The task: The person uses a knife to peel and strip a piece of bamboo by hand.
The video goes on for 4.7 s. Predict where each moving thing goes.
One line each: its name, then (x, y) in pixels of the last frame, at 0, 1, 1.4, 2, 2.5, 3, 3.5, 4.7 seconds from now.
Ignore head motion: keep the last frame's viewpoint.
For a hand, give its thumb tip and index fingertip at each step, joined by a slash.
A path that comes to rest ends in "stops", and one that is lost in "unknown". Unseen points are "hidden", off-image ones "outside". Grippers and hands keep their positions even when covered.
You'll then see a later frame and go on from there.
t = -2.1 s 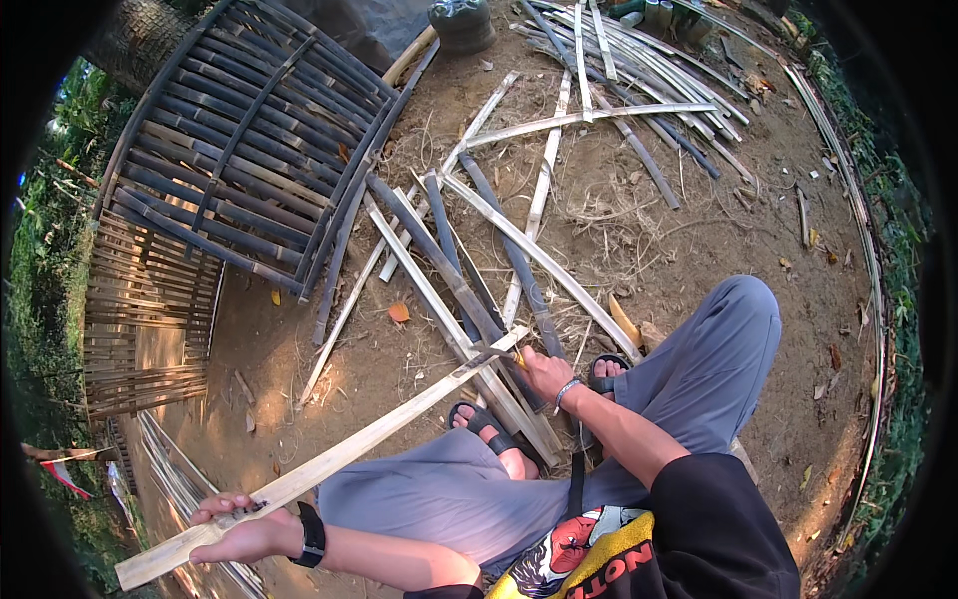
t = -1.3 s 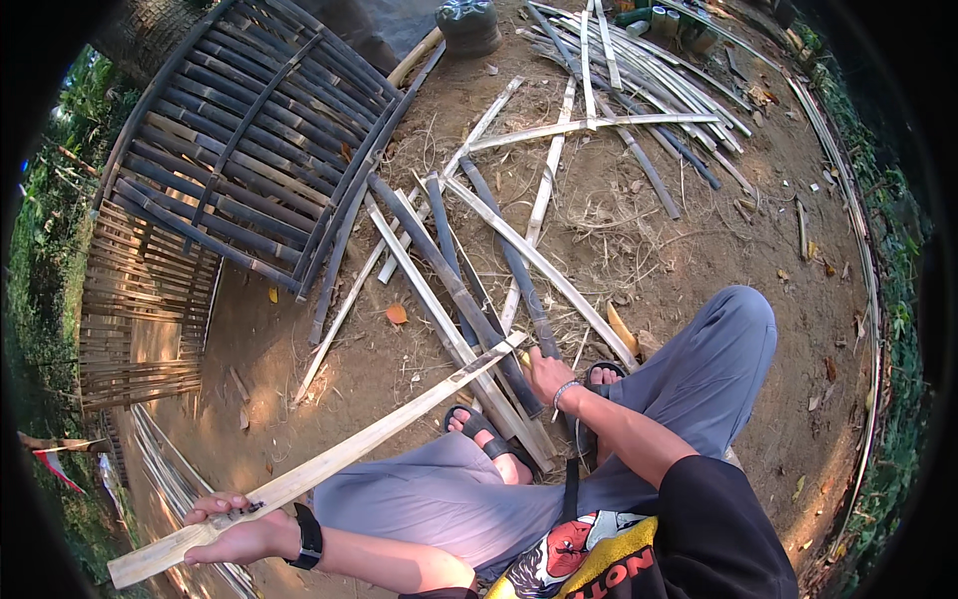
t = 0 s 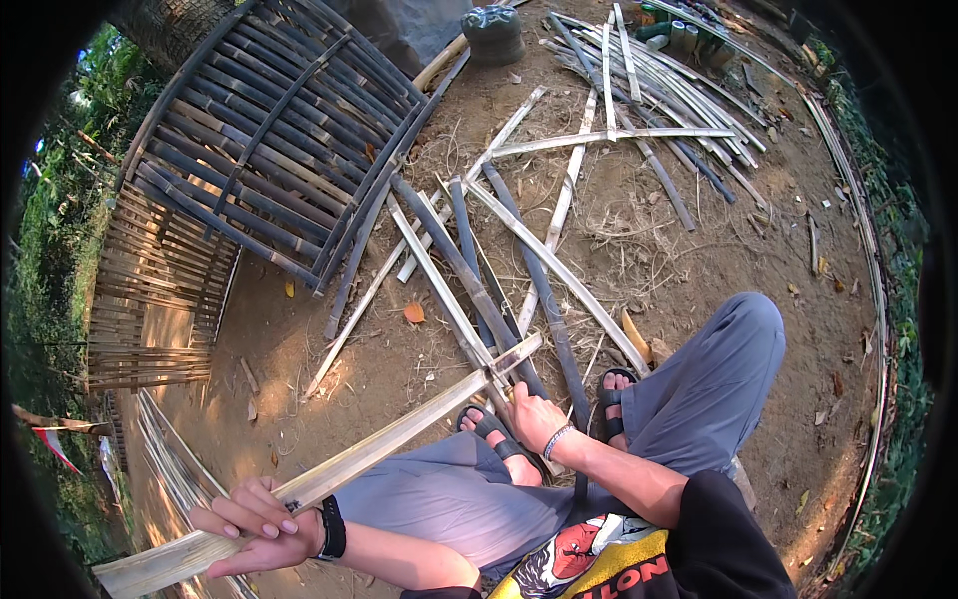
long pale bamboo strip with dark marks: (370, 448) (375, 454) (379, 446) (372, 437) (358, 423) (513, 374) (545, 385) (543, 380)
curved knife with yellow handle: (501, 383) (494, 396) (528, 369) (524, 362) (502, 356) (639, 312) (660, 310) (701, 269)
left hand: (205, 577)/(232, 531) (213, 595)/(234, 541) (210, 588)/(231, 536) (198, 562)/(215, 507) (226, 452)/(281, 469) (306, 487)/(360, 503) (327, 516)/(381, 525) (310, 509)/(367, 519)
right hand: (507, 401)/(521, 392) (504, 414)/(518, 405) (533, 387)/(542, 385) (534, 380)/(541, 376) (512, 377)/(524, 370) (657, 345)/(677, 331) (665, 332)/(680, 334) (701, 287)/(714, 291)

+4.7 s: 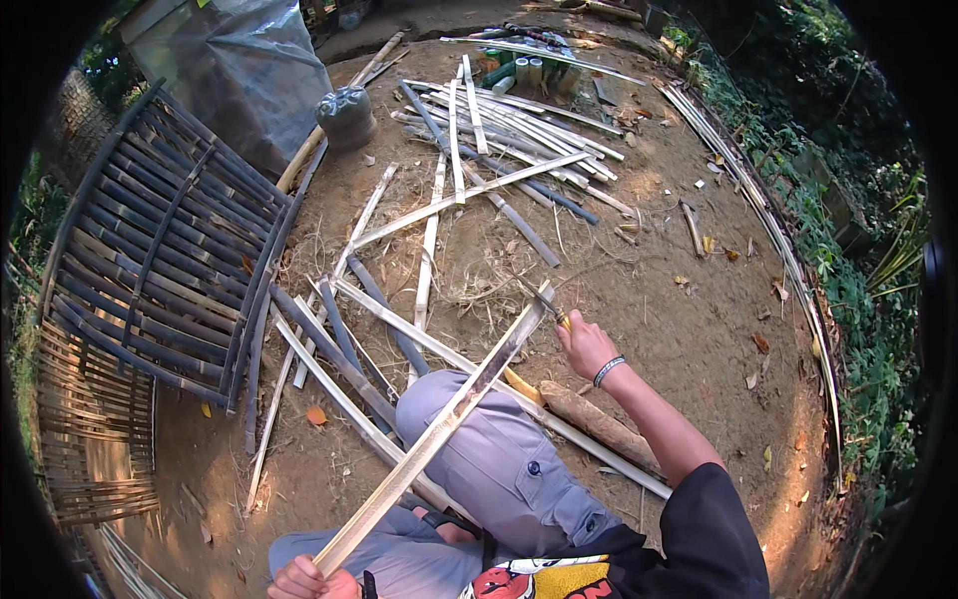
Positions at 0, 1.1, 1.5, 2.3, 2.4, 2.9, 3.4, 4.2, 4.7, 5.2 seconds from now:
long pale bamboo strip with dark marks: (412, 464) (392, 479) (387, 468) (384, 459) (388, 457) (384, 457) (384, 450) (392, 453) stops
curved knife with yellow handle: (552, 310) (502, 381) (481, 394) (490, 364) (529, 315) (500, 353) (524, 306) (512, 361) (560, 298) (535, 334)
left hand: outside (254, 596)/outside (262, 573)/(303, 581) (257, 569)/(292, 579) (258, 567)/(294, 578) (254, 567)/(289, 578) (257, 561)/(288, 573) stops
right hand: (556, 328)/(573, 326) (510, 397)/(531, 389) (502, 404)/(526, 391) (513, 379)/(532, 368) (537, 336)/(555, 331) (519, 357)/(537, 348) (527, 332)/(545, 325) (534, 356)/(551, 350) (557, 318)/(574, 316) (549, 333)/(565, 330)

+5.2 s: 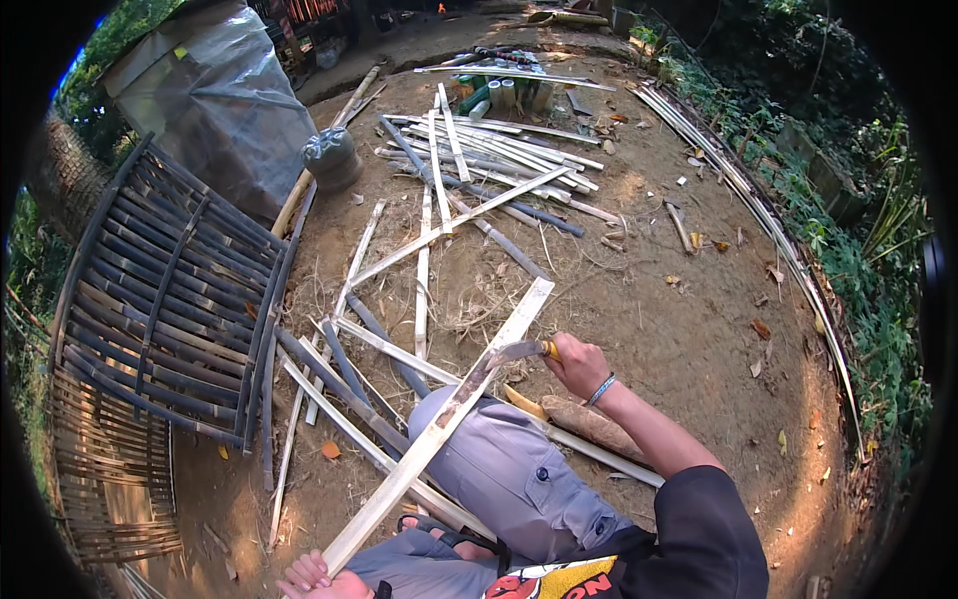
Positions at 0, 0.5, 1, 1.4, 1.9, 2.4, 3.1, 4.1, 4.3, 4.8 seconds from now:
curved knife with yellow handle: (534, 349) (566, 298) (566, 292) (569, 293) (521, 359) (518, 357) (516, 375) (509, 397) (546, 348) (510, 400)
right hand: (548, 347)/(563, 342) (564, 320)/(581, 319) (564, 321)/(581, 318) (562, 321)/(579, 320) (537, 359)/(554, 353) (530, 371)/(546, 362) (527, 401)/(542, 384) (530, 408)/(543, 395) (551, 372)/(566, 365) (531, 414)/(547, 400)

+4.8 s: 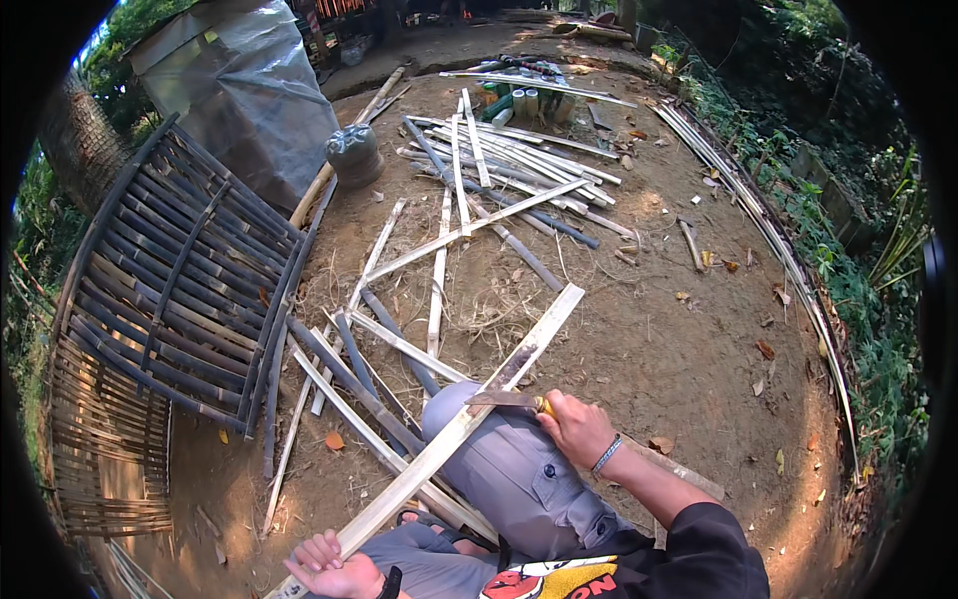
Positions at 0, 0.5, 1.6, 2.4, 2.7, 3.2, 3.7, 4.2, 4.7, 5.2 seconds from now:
long pale bamboo strip with dark marks: (421, 469) (420, 470) (422, 471) (447, 504) (467, 524) (511, 525) (409, 486) (456, 440) (455, 472) (452, 479)
curved knife with yellow handle: (522, 400) (563, 344) (574, 343) (558, 419) (612, 370) (662, 363) (549, 445) (589, 436) (548, 443) (496, 444)
left hand: (285, 554)/(313, 567) (281, 558)/(312, 568) (277, 557)/(306, 569) outside outside outside (323, 482)/(372, 483) (540, 440)/(516, 385) (468, 404)/(474, 397) (336, 533)/(361, 501)
right hand: (541, 415)/(557, 402) (567, 365)/(581, 363) (584, 348)/(592, 345) (571, 436)/(586, 428) (608, 401)/(607, 407) (623, 402)/(633, 396) (562, 458)/(565, 422) (599, 443)/(611, 416) (568, 447)/(577, 420) (541, 437)/(538, 407)

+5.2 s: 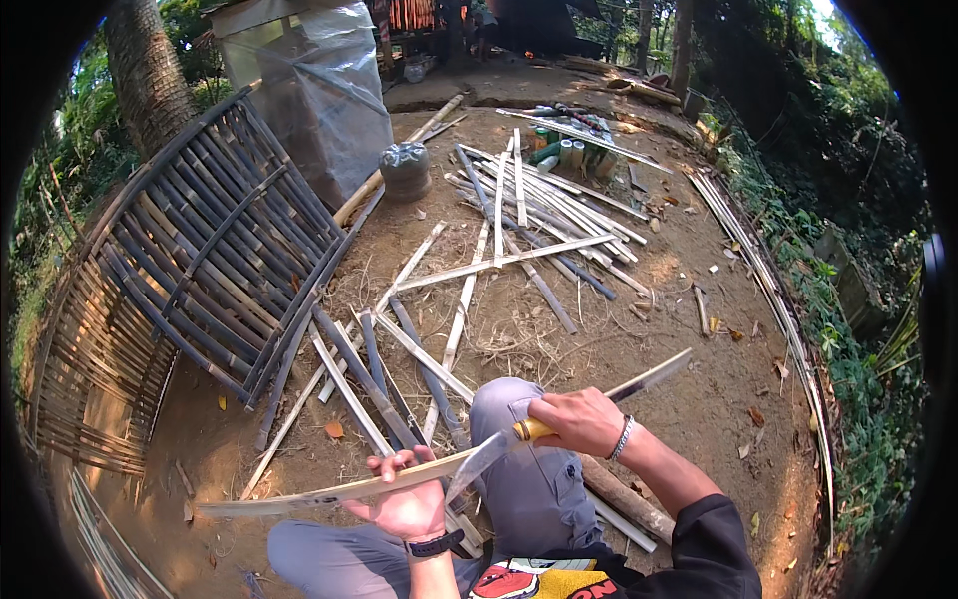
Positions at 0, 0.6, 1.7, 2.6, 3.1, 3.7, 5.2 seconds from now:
long pale bamboo strip with dark marks: (457, 464) (440, 476) (445, 476) (445, 468) (452, 466) (459, 466) (238, 395)
curved knife with yellow handle: (500, 443) (591, 414) (583, 384) (535, 412) (596, 370) (618, 370) (450, 318)
left hand: (336, 496)/(371, 467) (303, 538)/(360, 547) (301, 524)/(341, 553) (312, 520)/(352, 545) (317, 519)/(359, 544) (321, 519)/(368, 544) (188, 400)/(207, 353)
right hand: (539, 445)/(543, 416) (581, 442)/(591, 442) (585, 391)/(597, 397) (546, 421)/(561, 428) (597, 377)/(608, 385) (616, 370)/(628, 378) (425, 359)/(431, 338)

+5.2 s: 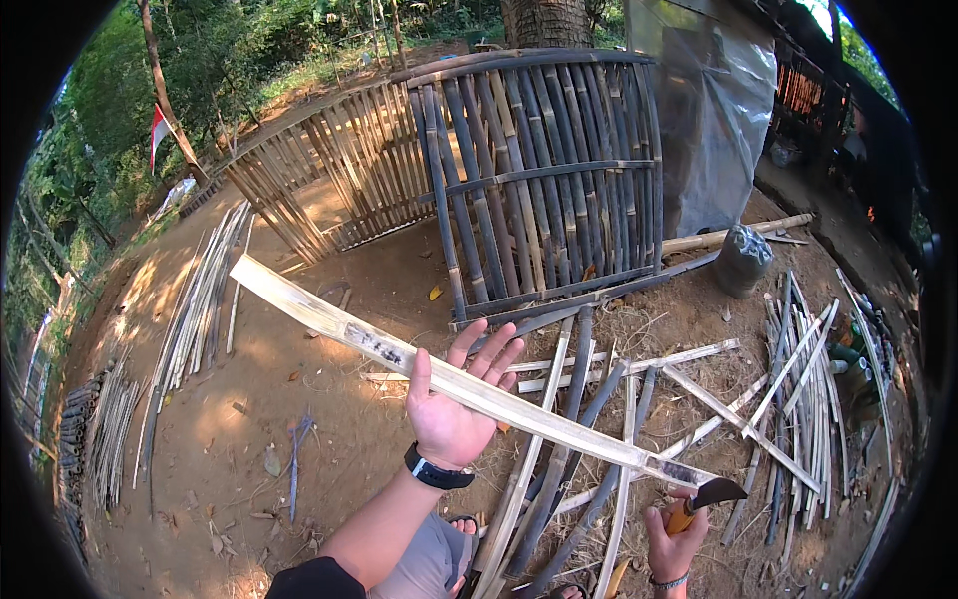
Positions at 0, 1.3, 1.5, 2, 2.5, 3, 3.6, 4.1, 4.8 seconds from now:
long pale bamboo strip with dark marks: (479, 395) (493, 414) (499, 415) (592, 355) (674, 332) (653, 319) (628, 330) (613, 337) (592, 359)
curved knife with yellow handle: (699, 500) (600, 504) (601, 500) (651, 498) (681, 493) (671, 493) stops
left hand: (418, 347)/(482, 321) (518, 452)/(594, 432) (539, 469)/(611, 447) (489, 355)/(481, 313) (473, 428)/(460, 421) (662, 482)/(651, 421) (633, 467)/(614, 457) (590, 420)/(555, 416) (521, 366)/(509, 364)
right hand: (649, 509)/(671, 496) (573, 549)/(619, 516) (581, 542)/(617, 528) (628, 533)/(658, 532) (651, 524)/(679, 529) stops

